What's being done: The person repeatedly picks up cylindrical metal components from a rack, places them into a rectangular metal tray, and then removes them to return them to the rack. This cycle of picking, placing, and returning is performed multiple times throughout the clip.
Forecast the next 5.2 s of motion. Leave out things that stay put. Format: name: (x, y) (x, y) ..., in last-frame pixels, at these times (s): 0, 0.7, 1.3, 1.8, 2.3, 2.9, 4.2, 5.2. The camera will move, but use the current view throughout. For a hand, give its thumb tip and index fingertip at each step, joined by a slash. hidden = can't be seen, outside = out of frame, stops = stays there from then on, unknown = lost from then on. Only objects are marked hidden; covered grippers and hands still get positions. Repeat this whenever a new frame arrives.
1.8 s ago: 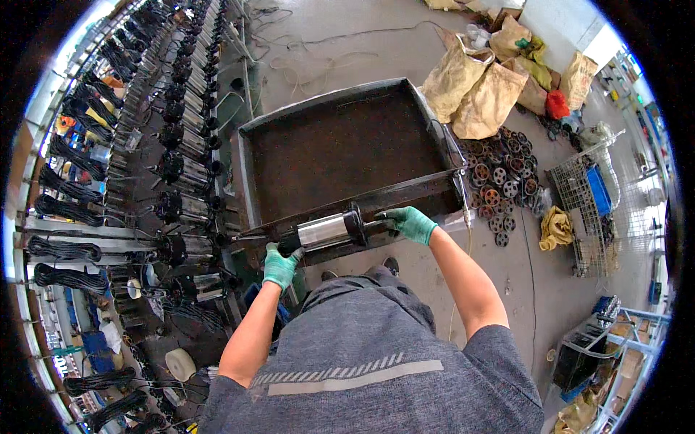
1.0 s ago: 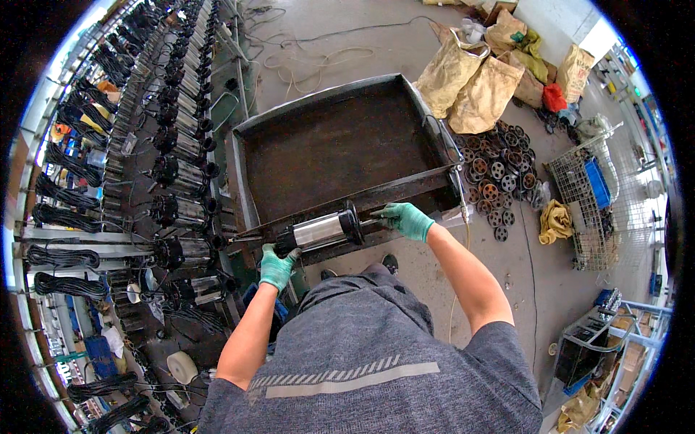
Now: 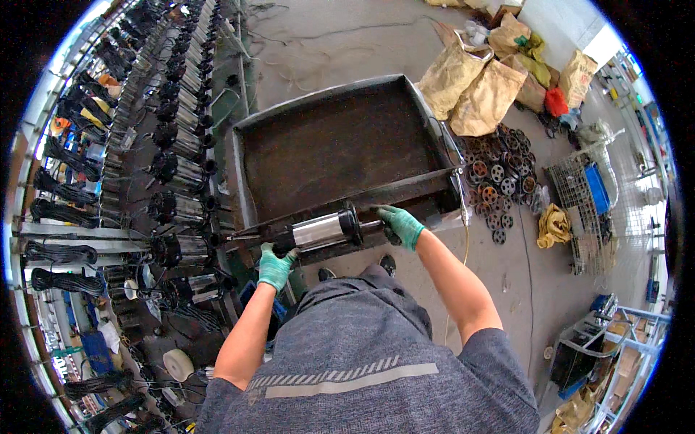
metal air nozzle with yellow hose: (459, 191) (459, 191) (459, 191) (459, 191) (459, 191) (459, 191) (407, 241) (459, 214)
right hand: (379, 210)/(370, 211) (379, 211)/(377, 220) (388, 222)/(381, 211) (382, 226)/(379, 215) (384, 214)/(381, 220) (415, 206)/(422, 198) (396, 207)/(391, 214) (449, 197)/(450, 191)

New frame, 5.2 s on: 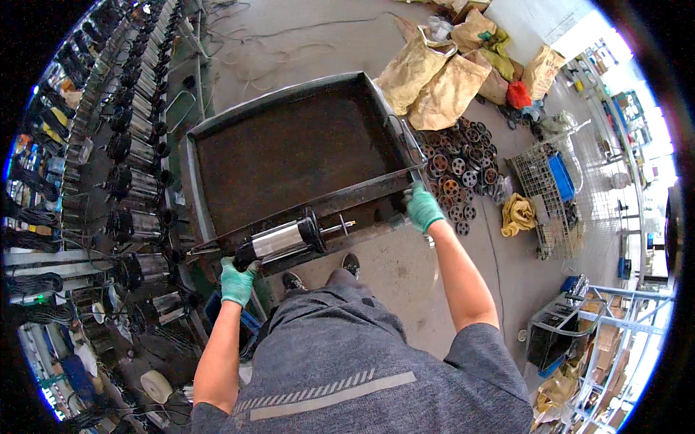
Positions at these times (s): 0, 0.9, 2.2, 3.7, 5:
steel cylindrical pump motor with black end caps: (277, 242) (282, 240) (291, 239) (288, 241) (284, 241)
metal air nozzle with yellow hose: (421, 212) (423, 193) stops
small metal T-handle wrench: hidden (206, 255) (224, 270) (231, 262) (226, 262)
left hand: (259, 262)/(237, 258) (217, 248)/(210, 250) (218, 269)/(219, 268) (221, 260)/(231, 253) (231, 269)/(227, 258)
right hand: (409, 194)/(411, 188) (295, 213)/(302, 208) (304, 208)/(310, 205) (305, 208)/(312, 208) (299, 209)/(307, 209)

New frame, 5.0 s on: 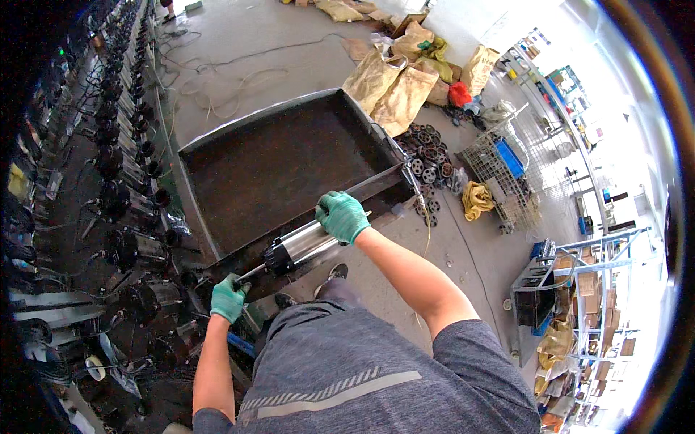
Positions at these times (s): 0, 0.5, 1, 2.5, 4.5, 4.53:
steel cylindrical pump motor with black end caps: (306, 242) (305, 242) (306, 243) hidden (324, 229) (324, 229)
small metal T-handle wrench: (240, 280) (238, 279) (239, 279) (237, 283) (298, 246) (298, 249)
left hand: (247, 285)/(240, 276) (243, 278)/(235, 271) (237, 272)/(241, 276) (246, 288)/(245, 283) (302, 240)/(285, 223) (294, 240)/(283, 226)

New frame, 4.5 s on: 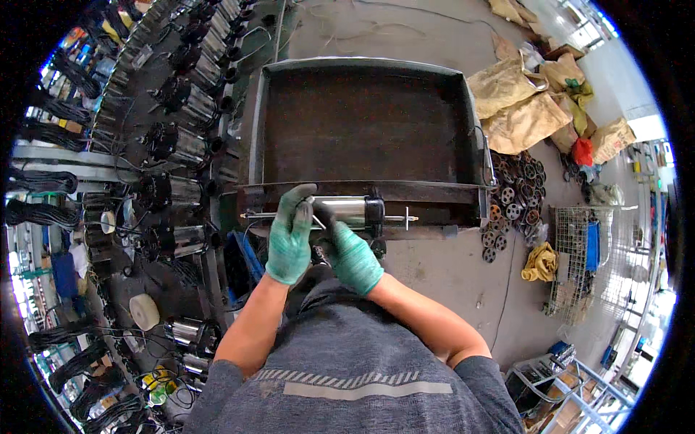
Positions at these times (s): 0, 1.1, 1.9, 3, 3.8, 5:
steel cylindrical pump motor with black end caps: (344, 213) (342, 213) (344, 214) (333, 208) (367, 203) (365, 149)
metal air nozzle with yellow hose: (485, 206) (255, 254) (242, 244) (482, 209) hidden hidden
left hand: (304, 208)/(305, 187) (250, 204)/(253, 213) (232, 198)/(236, 202) (252, 260)/(246, 253) (239, 265)/(242, 264) (283, 163)/(279, 165)
right hand: (326, 244)/(323, 233) (366, 191)/(366, 189) (360, 198)/(363, 191) (481, 228)/(488, 227) (402, 187)/(400, 181) (384, 144)/(384, 131)

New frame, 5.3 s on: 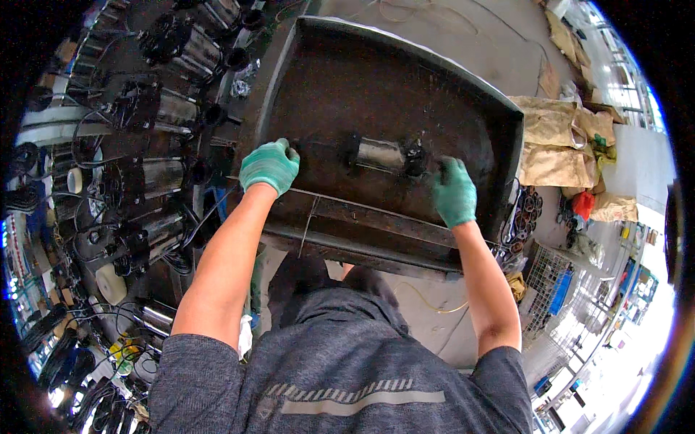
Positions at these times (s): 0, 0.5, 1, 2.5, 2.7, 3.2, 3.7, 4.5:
right hand: (437, 172)/(442, 161) (480, 201)/(480, 207) (476, 202)/(475, 208) stops

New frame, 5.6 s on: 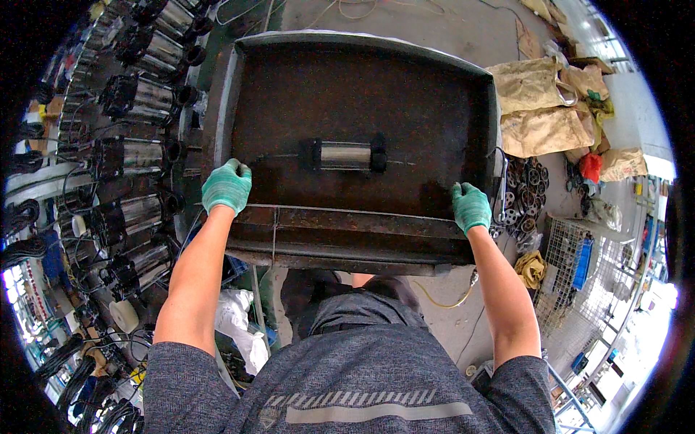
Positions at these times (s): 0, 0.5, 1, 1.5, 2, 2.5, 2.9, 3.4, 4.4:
steel cylindrical pump motor with black end caps: (345, 155) (345, 155) (345, 155) (347, 154) (351, 155) (360, 203) (316, 250) (315, 237) (321, 231)
left hand: (244, 166)/(238, 170) (246, 166)/(240, 171) (249, 166)/(244, 165) (252, 168)/(248, 161) (249, 159)/(246, 152) (134, 207)/(140, 194) (135, 277)/(139, 268) (232, 299)/(222, 289) (237, 237)/(234, 219)
right hand: (456, 184)/(459, 191) (457, 184)/(461, 190) (428, 173)/(437, 168) (382, 160)/(397, 149) (388, 148)/(404, 127) (424, 197)/(426, 188) (357, 244)/(362, 231) (349, 238)/(353, 221) (351, 221)/(356, 212)

